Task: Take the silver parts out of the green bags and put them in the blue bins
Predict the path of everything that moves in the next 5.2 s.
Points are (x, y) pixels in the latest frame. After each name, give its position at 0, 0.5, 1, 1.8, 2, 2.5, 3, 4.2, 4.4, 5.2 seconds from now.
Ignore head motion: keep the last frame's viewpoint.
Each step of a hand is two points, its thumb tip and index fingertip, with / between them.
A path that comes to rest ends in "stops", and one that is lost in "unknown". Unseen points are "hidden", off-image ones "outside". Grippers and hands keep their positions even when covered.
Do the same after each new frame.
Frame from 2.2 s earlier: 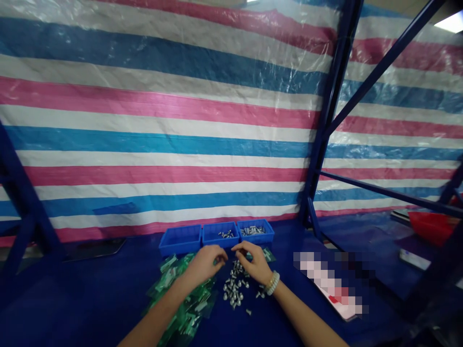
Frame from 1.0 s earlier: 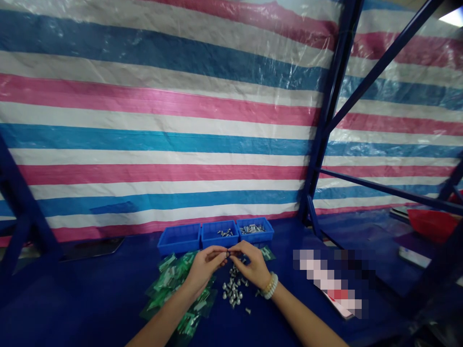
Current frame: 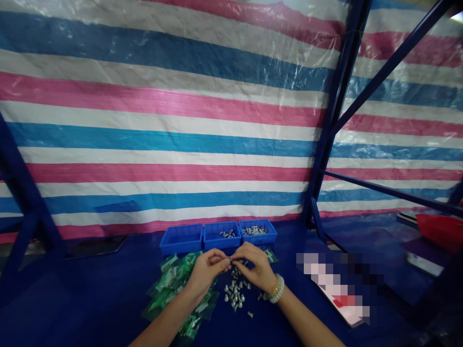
small silver metal part: hidden hidden hidden (227, 263) (229, 252) (231, 258) (226, 251) hidden hidden hidden
small silver metal part: hidden hidden hidden hidden hidden hidden hidden (229, 259) (228, 248) (230, 259)
left hand: (232, 261)/(227, 260) (232, 259)/(228, 257) (222, 229)/(225, 221) (225, 267)/(229, 266) (228, 257)/(229, 256) (233, 266)/(230, 258) (223, 251)/(225, 249) (228, 261)/(231, 261) (229, 254)/(230, 250) (232, 263)/(228, 260)
right hand: (235, 261)/(230, 262) (233, 258)/(231, 262) (239, 253)/(232, 253) (239, 253)/(232, 253) (236, 258)/(230, 251) (234, 259)/(232, 260) (232, 257)/(226, 261) (267, 232)/(261, 229) (249, 241)/(245, 236) (233, 255)/(232, 259)

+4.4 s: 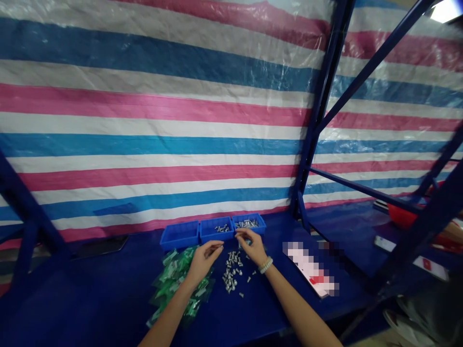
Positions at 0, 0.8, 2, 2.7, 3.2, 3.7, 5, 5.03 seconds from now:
small silver metal part: (222, 245) (224, 254) hidden hidden hidden hidden hidden hidden
left hand: (223, 250)/(224, 246) (225, 257)/(222, 255) (212, 244)/(216, 237) (224, 258)/(223, 250) (219, 249)/(222, 248) (220, 249)/(227, 245) (229, 254)/(225, 245) (229, 255)/(225, 245)
right hand: (240, 238)/(237, 233) (226, 251)/(225, 254) (260, 265)/(258, 263) (226, 249)/(224, 249) (224, 250)/(219, 252) (239, 233)/(235, 233) (228, 246)/(227, 247) (228, 246)/(227, 247)

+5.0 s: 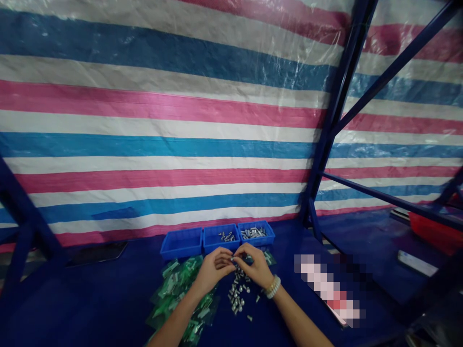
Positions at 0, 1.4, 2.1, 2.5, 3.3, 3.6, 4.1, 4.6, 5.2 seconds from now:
left hand: (236, 269)/(232, 256) (230, 263)/(238, 263) (230, 255)/(237, 255) (228, 258)/(235, 259) (235, 264)/(231, 261) (229, 249)/(231, 248) (227, 275)/(233, 273) (230, 259)/(228, 256) (234, 263)/(232, 255)
right hand: (235, 258)/(234, 259) (244, 244)/(240, 250) (246, 244)/(242, 249) (245, 245)/(240, 250) (234, 257)/(234, 263) (237, 253)/(232, 260) (242, 249)/(236, 253) (236, 259)/(231, 254) (239, 257)/(234, 258)

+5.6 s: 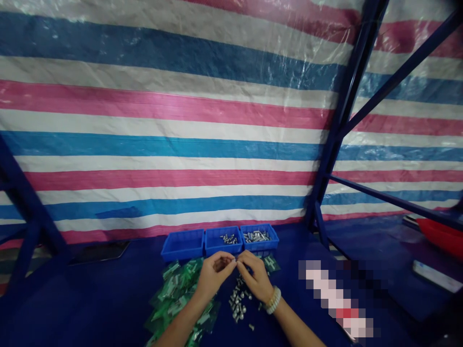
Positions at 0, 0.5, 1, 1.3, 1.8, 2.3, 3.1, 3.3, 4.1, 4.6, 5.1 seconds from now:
small silver metal part: hidden hidden hidden (235, 279) (230, 260) (230, 266) (227, 240) hidden hidden hidden hidden
left hand: (235, 262)/(234, 260) (228, 257)/(233, 252) (235, 294)/(240, 298) (232, 280)/(238, 282) (231, 263)/(230, 260) (232, 267)/(229, 258) (226, 242)/(228, 239) (223, 228)/(224, 219) (232, 298)/(231, 294) (232, 274)/(232, 272) (233, 271)/(228, 265)
right hand: (239, 262)/(236, 270) (244, 255)/(240, 262) (245, 255)/(241, 262) (246, 254)/(241, 261) (237, 265)/(233, 260) (234, 268)/(230, 269) (242, 256)/(237, 264) (244, 254)/(239, 261) (245, 255)/(240, 261) (244, 256)/(239, 260) (234, 269)/(230, 267)

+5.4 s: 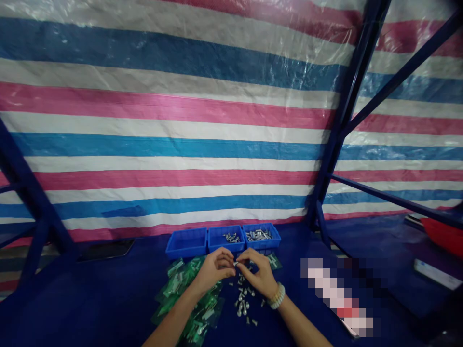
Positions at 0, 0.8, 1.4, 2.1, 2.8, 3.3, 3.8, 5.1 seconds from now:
left hand: (239, 275)/(233, 261) (226, 232)/(225, 225) (233, 285)/(241, 283) (236, 304)/(236, 298) (236, 315)/(235, 310) (234, 254)/(234, 248) (233, 304)/(240, 306) (231, 244)/(231, 235)
right hand: (239, 264)/(237, 266) (245, 256)/(242, 264) (272, 251)/(265, 255) (242, 315)/(235, 304) (241, 311)/(236, 321) (262, 307)/(255, 315) (263, 306)/(256, 306) (256, 298)/(248, 293)

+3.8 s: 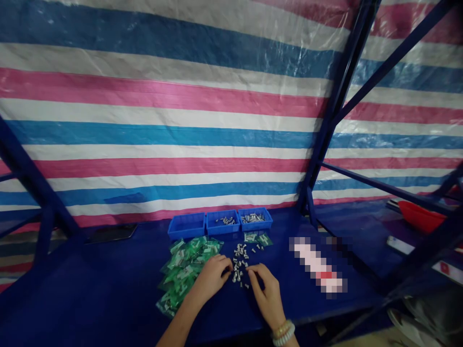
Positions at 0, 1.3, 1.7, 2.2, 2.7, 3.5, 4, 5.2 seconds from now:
small silver metal part: hidden hidden hidden (236, 271) (230, 234) (227, 212) hidden hidden
left hand: (228, 273)/(234, 274) (226, 225)/(226, 217) (230, 269)/(236, 263) (233, 275)/(236, 272) (227, 242)/(230, 235) (226, 216)/(230, 212) (226, 244)/(235, 239) (229, 271)/(232, 273)
right hand: (253, 272)/(247, 273) (247, 266)/(240, 263) (252, 285)/(245, 281) (248, 269)/(242, 265) (238, 237)/(234, 235) (243, 228)/(242, 237) (280, 235)/(285, 239) (246, 227)/(242, 229)

